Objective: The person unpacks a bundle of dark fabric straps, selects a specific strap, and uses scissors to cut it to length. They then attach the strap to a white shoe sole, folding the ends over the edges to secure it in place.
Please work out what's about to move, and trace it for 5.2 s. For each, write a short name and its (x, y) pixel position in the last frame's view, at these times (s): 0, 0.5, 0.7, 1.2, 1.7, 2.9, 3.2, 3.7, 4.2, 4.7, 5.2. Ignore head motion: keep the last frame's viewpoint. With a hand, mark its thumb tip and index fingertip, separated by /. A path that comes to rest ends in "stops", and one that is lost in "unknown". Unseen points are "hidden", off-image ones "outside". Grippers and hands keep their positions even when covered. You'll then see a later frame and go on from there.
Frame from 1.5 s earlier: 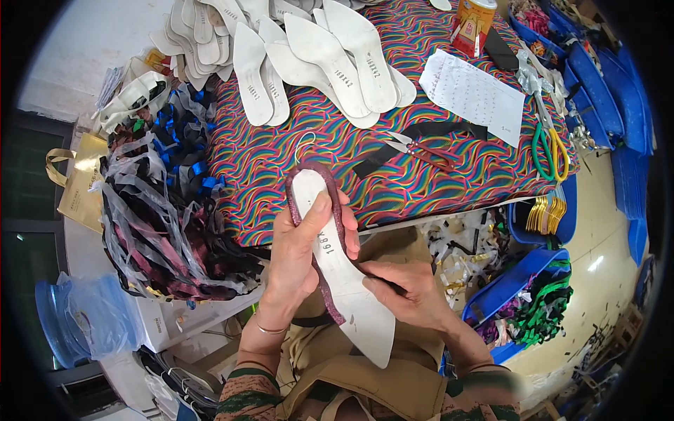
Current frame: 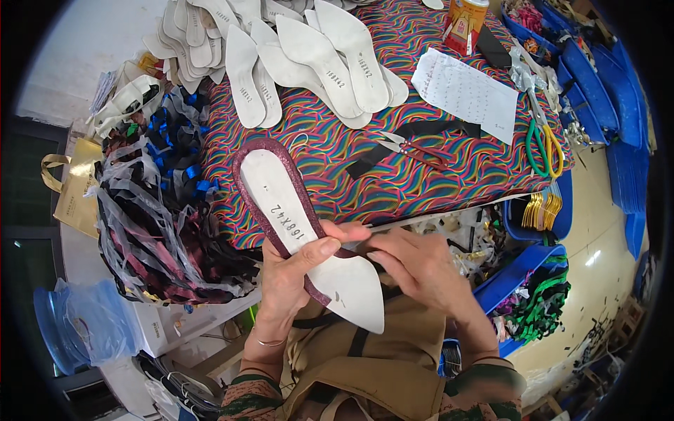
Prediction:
white shoe sole with maroon trim: (305, 240) (290, 227) (282, 223) (287, 191) (260, 189) (263, 256) (268, 249) (268, 245) (314, 241) (324, 236) (320, 245)
dark fabric strap: (358, 248) (377, 260) (403, 222) (336, 165) (323, 161) (313, 192) (311, 194) stops
red-handled snips: (413, 151) (413, 151) (413, 151) (410, 143) (505, 123) (352, 214) (341, 260) (351, 259) (360, 258) (362, 258) (366, 241)
left hand: (330, 240)/(340, 227) (300, 217)/(312, 216) (257, 182)/(274, 187) (265, 162)/(277, 163) (242, 172)/(251, 163) (244, 227)/(259, 226) (261, 227)/(276, 226) (285, 241)/(298, 244) (329, 245)/(339, 232) (341, 249)/(350, 213) (343, 250)/(348, 236)
right hand: (376, 259)/(374, 241) (399, 277)/(391, 262) (475, 238)/(469, 230) (423, 171)/(423, 161) (503, 150)/(503, 106) (340, 238)/(335, 218) (354, 259)/(340, 243) (363, 258)/(357, 257) (353, 263)/(345, 256) (352, 257)/(364, 267) (386, 260)/(392, 263)

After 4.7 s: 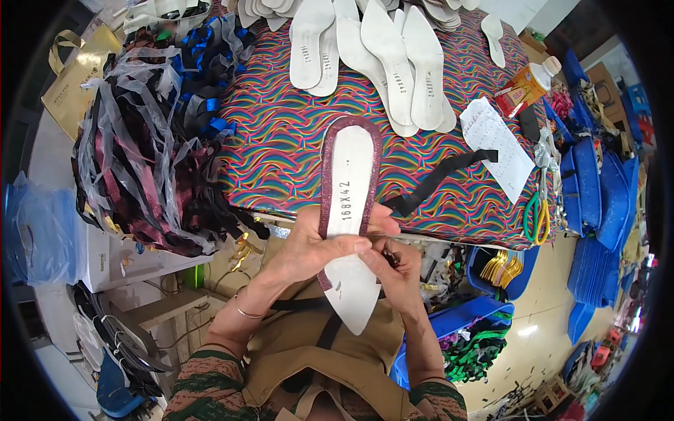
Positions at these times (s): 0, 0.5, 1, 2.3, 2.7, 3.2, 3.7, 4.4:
white shoe sole with maroon trim: (347, 224) (341, 231) (358, 269) (327, 223) (329, 224) (307, 266) (289, 131) (287, 137)
dark fabric strap: (356, 182) (356, 182) (356, 182) (356, 182) (356, 182) (356, 182) (356, 182) (417, 279)
black fabric strap: (439, 172) (439, 172) (439, 172) (439, 172) (439, 172) (439, 172) (439, 172) (467, 200)
red-handled snips: (389, 257) (404, 241) (421, 223) hidden (384, 276) hidden hidden hidden
left hand: (368, 242)/(383, 211) (364, 244)/(371, 232) (376, 278)/(376, 277) (267, 143)/(362, 149) (268, 146)/(354, 157) (248, 227)/(259, 226) (289, 211)/(291, 193) (234, 200)/(237, 187)
right hand: (361, 253)/(368, 266) (386, 265)/(390, 269) (384, 213)/(390, 221) (347, 260)/(361, 276) (345, 268)/(367, 279) (378, 277)/(388, 275) (406, 226)/(404, 199) (450, 302)/(450, 286)

